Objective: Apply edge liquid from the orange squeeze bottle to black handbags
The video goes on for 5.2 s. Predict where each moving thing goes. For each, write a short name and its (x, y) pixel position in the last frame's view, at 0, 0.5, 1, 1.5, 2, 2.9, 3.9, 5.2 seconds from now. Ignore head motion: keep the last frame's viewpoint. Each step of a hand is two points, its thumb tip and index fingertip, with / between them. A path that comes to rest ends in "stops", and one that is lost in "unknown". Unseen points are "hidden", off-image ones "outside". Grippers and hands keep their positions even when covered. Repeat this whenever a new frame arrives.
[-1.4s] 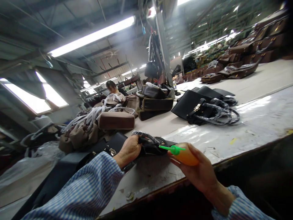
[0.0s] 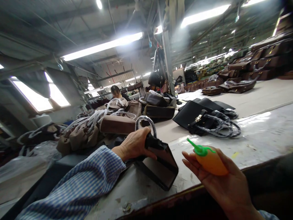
orange squeeze bottle with green nozzle: (210, 161) (231, 174) (242, 184) (226, 174) (225, 173) (230, 175) (227, 177) (229, 183)
black handbag with plastic-wrapped handles: (151, 160) (154, 173) (168, 177) (170, 181) (168, 184) (168, 187) stops
left hand: (155, 157)/(150, 138) (164, 149)/(165, 150) (184, 157)/(182, 156) stops
right hand: (213, 149)/(207, 149) (230, 163)/(221, 162) (239, 176)/(236, 176) (222, 168)/(226, 168) (221, 165)/(225, 165) (225, 165)/(229, 169) (220, 168)/(226, 170) (226, 175)/(232, 178)

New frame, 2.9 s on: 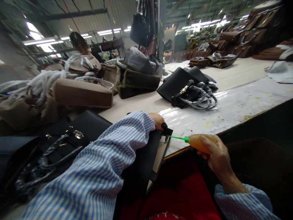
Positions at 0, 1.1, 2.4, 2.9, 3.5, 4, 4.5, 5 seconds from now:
orange squeeze bottle with green nozzle: (201, 143) (199, 145) (200, 150) (200, 156) (198, 156) (196, 158) (196, 168) (196, 171)
right hand: (200, 135)/(200, 138) (197, 139)/(199, 140) (200, 145)/(202, 145) (198, 149)/(199, 148) (198, 152)/(199, 149) (195, 154)/(196, 150) (193, 164)/(194, 158) (195, 169)/(196, 162)

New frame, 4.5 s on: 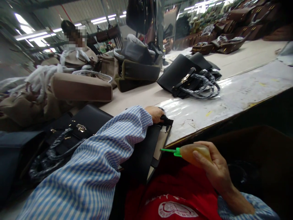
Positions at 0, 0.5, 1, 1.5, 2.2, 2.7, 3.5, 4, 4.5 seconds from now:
orange squeeze bottle with green nozzle: (195, 154) (195, 157) (191, 171) (191, 168) (192, 172) (193, 178) (192, 175) (193, 180) (194, 180)
right hand: (192, 150)/(193, 145) (194, 154)/(195, 149) (189, 164)/(190, 158) (190, 165)/(191, 159) (191, 168)/(190, 160) (190, 172)/(190, 164) (191, 173)/(191, 165) (191, 175)/(190, 164) (192, 178)/(191, 167)

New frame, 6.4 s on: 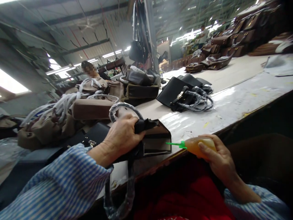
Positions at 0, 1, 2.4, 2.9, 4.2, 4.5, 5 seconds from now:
orange squeeze bottle with green nozzle: (199, 147) (197, 148) (200, 160) (203, 162) (200, 173) (200, 175) (200, 184)
black handbag with plastic-wrapped handles: (140, 142) (145, 157) (143, 163) stops
left hand: (143, 130)/(139, 130) (150, 156)/(147, 156) (143, 176)/(144, 172) (144, 175)/(144, 170) (144, 177)/(144, 170) (145, 176)/(145, 169) (144, 175)/(146, 168)
right hand: (198, 143)/(199, 140) (194, 146)/(196, 142) (197, 159)/(198, 152) (200, 161)/(200, 153) (197, 170)/(196, 161) (198, 172)/(196, 162) (199, 180)/(196, 167)

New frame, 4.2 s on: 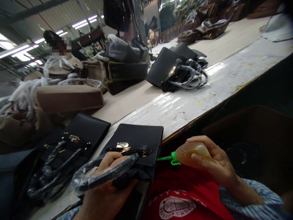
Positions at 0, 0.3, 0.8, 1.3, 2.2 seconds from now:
orange squeeze bottle with green nozzle: (192, 155) (192, 158) (192, 168) (194, 166) hidden
right hand: (189, 153)/(188, 143) (190, 155)/(188, 145) (192, 164)/(188, 151) (193, 169)/(191, 154) unknown

